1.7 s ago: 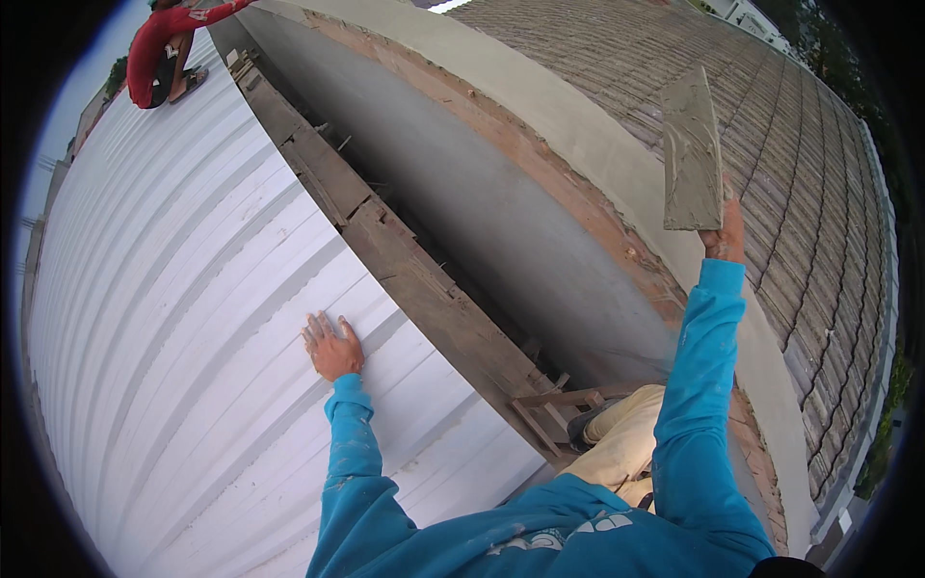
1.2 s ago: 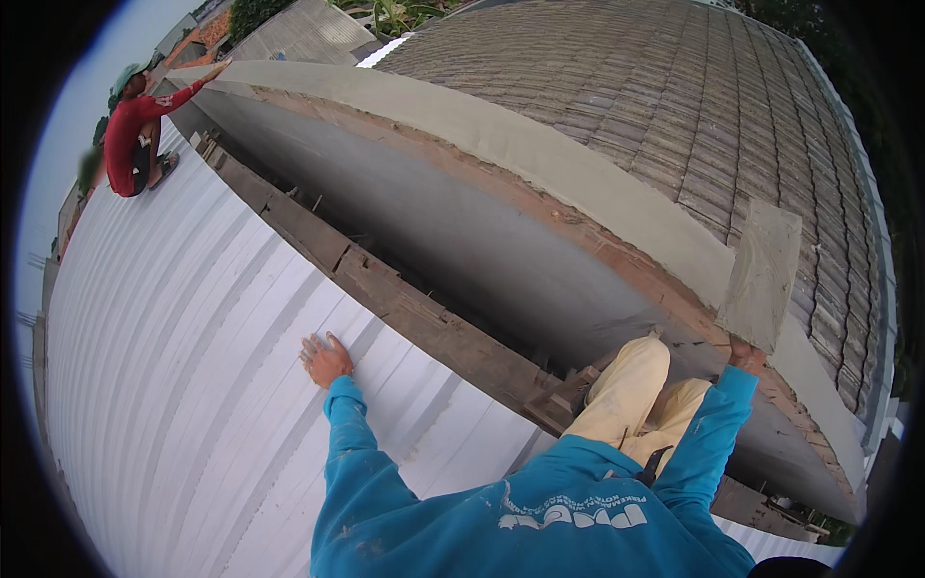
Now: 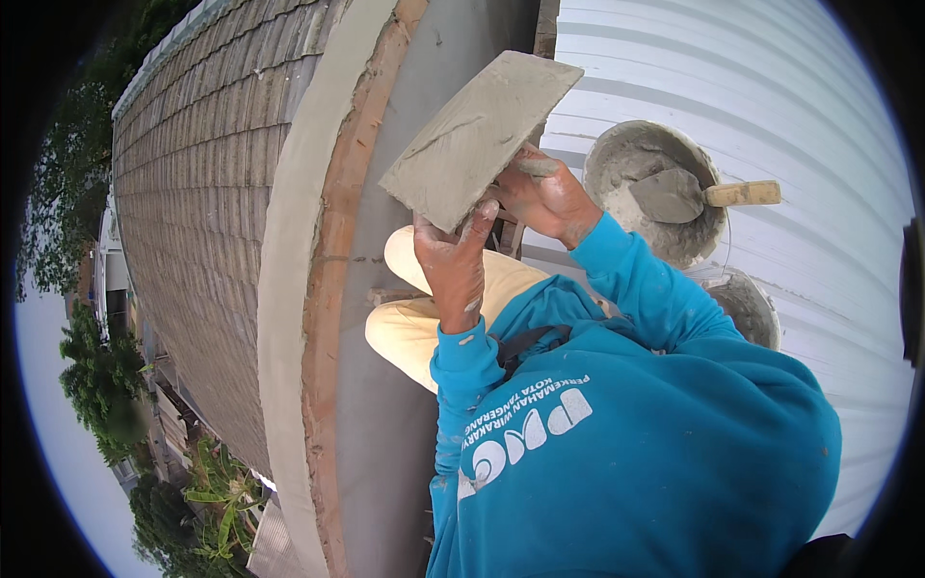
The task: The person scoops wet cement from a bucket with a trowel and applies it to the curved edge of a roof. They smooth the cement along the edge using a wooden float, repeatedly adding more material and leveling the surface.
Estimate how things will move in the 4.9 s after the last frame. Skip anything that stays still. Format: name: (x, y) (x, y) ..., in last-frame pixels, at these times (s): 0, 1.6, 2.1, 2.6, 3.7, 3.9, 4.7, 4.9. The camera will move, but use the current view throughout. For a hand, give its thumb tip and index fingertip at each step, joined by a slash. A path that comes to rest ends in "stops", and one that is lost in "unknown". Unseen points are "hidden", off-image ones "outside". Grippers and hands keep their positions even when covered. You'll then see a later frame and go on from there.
rectangular plastering float with wooden handle: (480, 137) hidden hidden hidden (332, 370) (310, 354) (271, 390) (283, 441)
left hand: (498, 202)/(457, 181) (538, 470)/(509, 510) (531, 470)/(506, 508) unknown

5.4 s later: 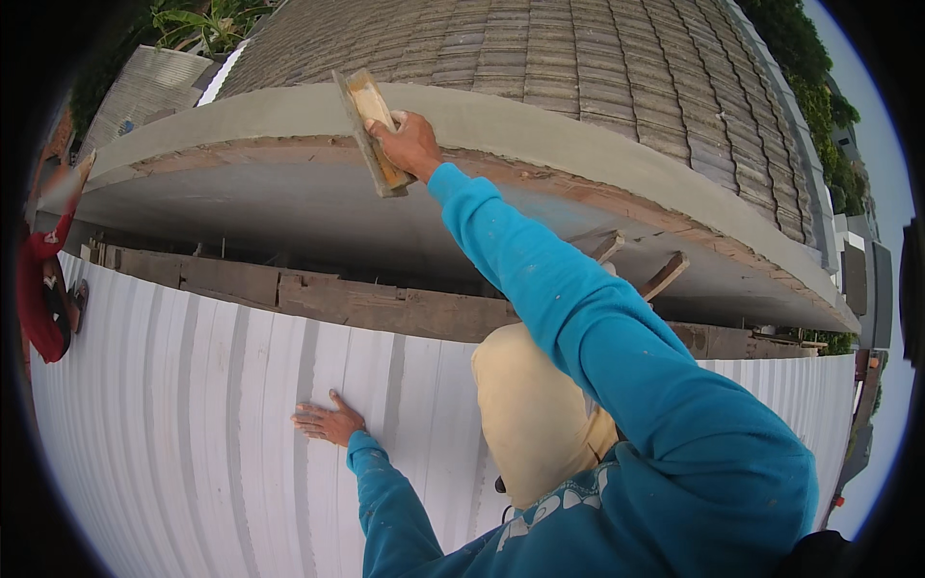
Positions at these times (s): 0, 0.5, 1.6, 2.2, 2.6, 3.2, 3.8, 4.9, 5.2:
rectangular plastering float with wooden handle: (371, 131) (690, 271) (702, 318) (696, 317) (705, 334) (723, 393) (731, 416) (723, 394) (726, 377)
metal trowel with wooden handle: hidden (735, 454) (735, 454) (719, 453) (740, 465) (724, 475) (707, 498) (715, 461) (707, 454)
left hand: (329, 391)/(295, 404) (311, 346)/(273, 358) (683, 339)/(680, 317) (676, 328)/(675, 308) (694, 354)/(686, 327) (712, 407)/(718, 383) (721, 428)/(725, 405) (711, 410)/(714, 390) (712, 395)/(709, 368)
right hand: (378, 122)/(400, 119) (706, 281)/(691, 262) (743, 419)/(752, 418) (715, 467)/(721, 467) (724, 487)/(728, 489) (698, 492)/(696, 496) (674, 528)/(693, 521) (705, 471)/(699, 474) (703, 470)/(709, 475)

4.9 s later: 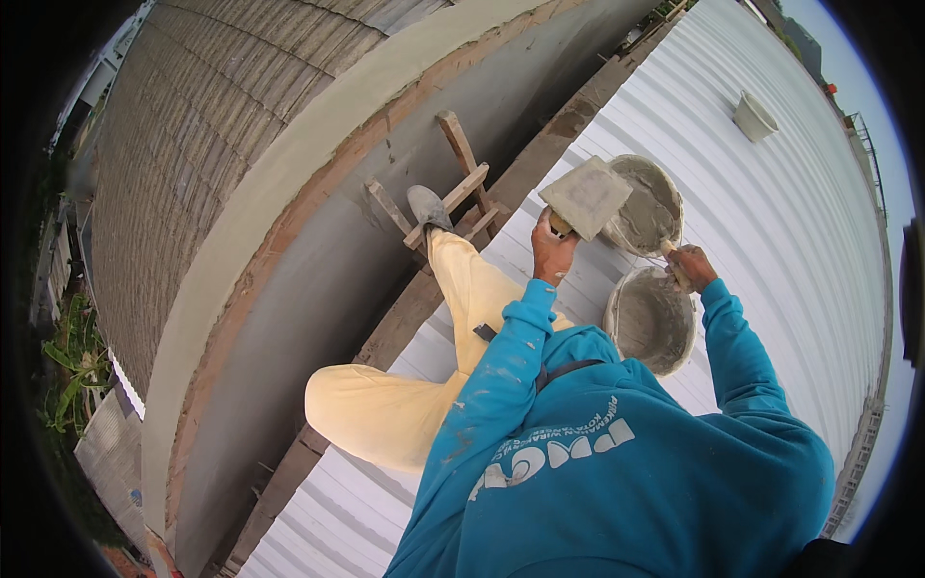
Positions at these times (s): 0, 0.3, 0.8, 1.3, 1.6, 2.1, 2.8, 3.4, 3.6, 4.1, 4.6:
rectangular plastering float with wooden handle: (584, 198) (560, 189) (492, 163) (421, 187) (436, 119) (434, 153) (177, 362) (158, 430) (162, 422) (190, 352) (165, 423)
left hand: (588, 227)/(571, 204) (565, 222)/(537, 199) (500, 195)/(481, 175) (441, 242)/(419, 219) (355, 434)/(349, 392) (328, 495)/(330, 514) (330, 518)/(340, 518) stops
right hand: (669, 254)/(668, 258) (674, 243)/(685, 239) (651, 211)/(658, 191) (466, 170)/(438, 174) (455, 112)/(425, 117) (461, 179)/(448, 152) (180, 366)/(165, 342) (159, 428)/(146, 428) (166, 421)/(155, 420) (195, 342)/(179, 348) (169, 418)/(159, 422)

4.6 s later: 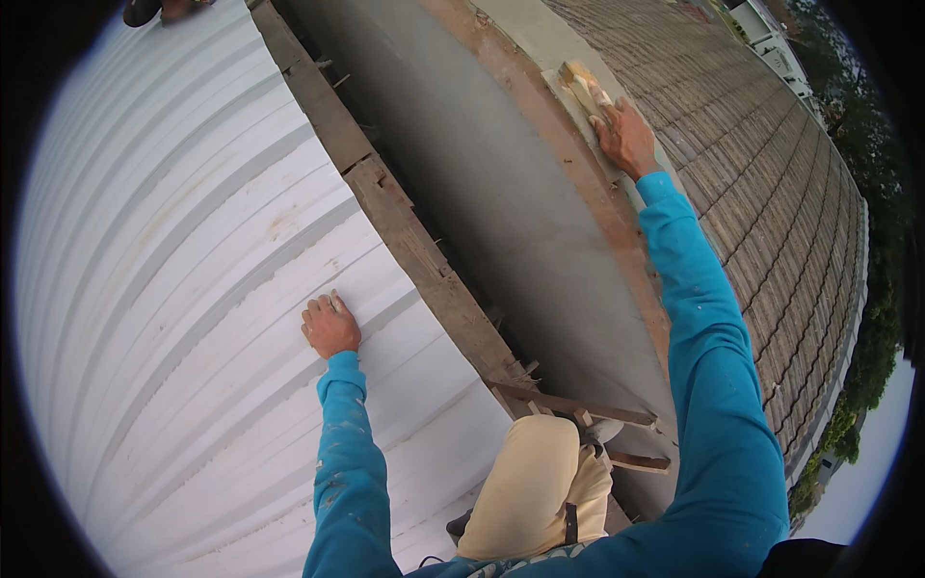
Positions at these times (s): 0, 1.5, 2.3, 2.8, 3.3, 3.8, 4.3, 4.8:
rectangular plastering float with wooden handle: (590, 104) (569, 60) (614, 104) (641, 95) (594, 106) (638, 100) (620, 134) (633, 86)
right hand: (595, 120)/(595, 94) (578, 78)/(579, 57) (617, 113)/(624, 86) (641, 99)/(651, 76) (602, 115)/(610, 89) (632, 106)/(645, 86) (620, 136)/(632, 116) (628, 90)/(639, 75)

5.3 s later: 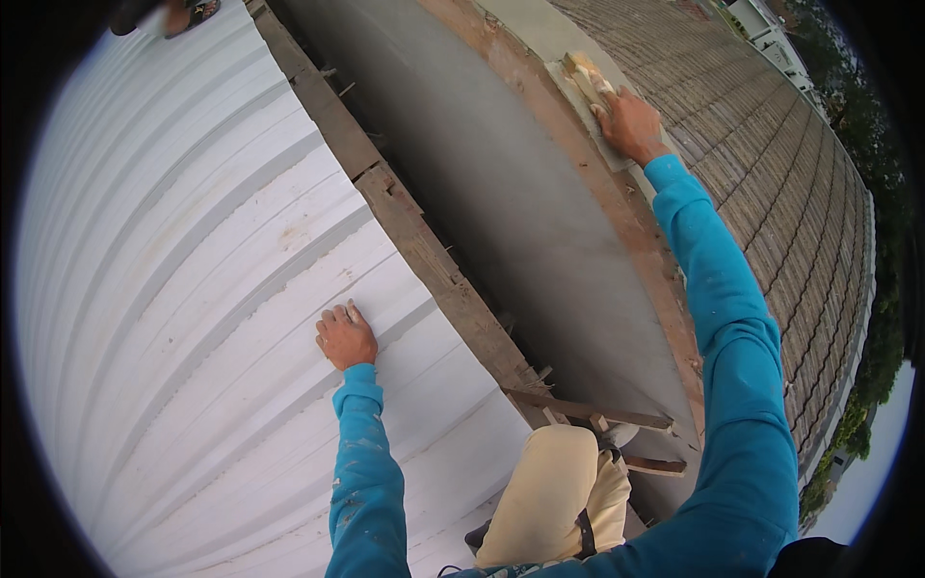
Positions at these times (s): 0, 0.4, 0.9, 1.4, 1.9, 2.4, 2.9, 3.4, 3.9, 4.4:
rectangular plastering float with wooden handle: (593, 98) (614, 102) (642, 90) (622, 103) (661, 180) (677, 158) (683, 206) (697, 240) (731, 361) (696, 198)
left hand: (353, 306)/(345, 314) (355, 301)/(347, 309) (363, 290)/(353, 298) (359, 290)/(348, 297) (349, 298)/(339, 304) (353, 295)/(343, 302) (345, 291)/(334, 295) (345, 295)/(334, 301) (344, 285)/(332, 289) (349, 287)/(336, 292)
right hand: (604, 111)/(609, 93) (623, 101)/(629, 84) (639, 93)/(651, 81) (626, 111)/(627, 81) (663, 179)/(670, 151) (672, 158)/(687, 137) (681, 215)/(692, 201) (692, 245)/(703, 240) (728, 364)/(741, 359) (691, 199)/(702, 198)

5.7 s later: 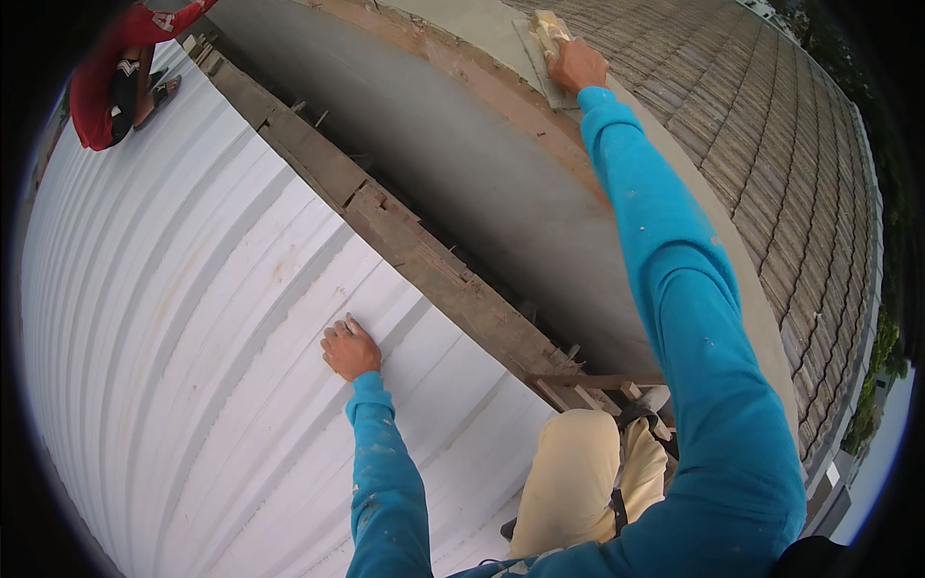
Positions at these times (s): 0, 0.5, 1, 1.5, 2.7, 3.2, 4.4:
rectangular plastering float with wooden handle: (548, 52) (523, 45) (514, 81) (522, 44) (479, 46) (515, 28) (530, 83)
right hand: (548, 55)/(558, 48) (522, 52)/(529, 38) (520, 89)/(515, 65) (517, 49)/(523, 36) (497, 49)/(502, 35) (509, 29)/(516, 12) (532, 89)/(534, 68)

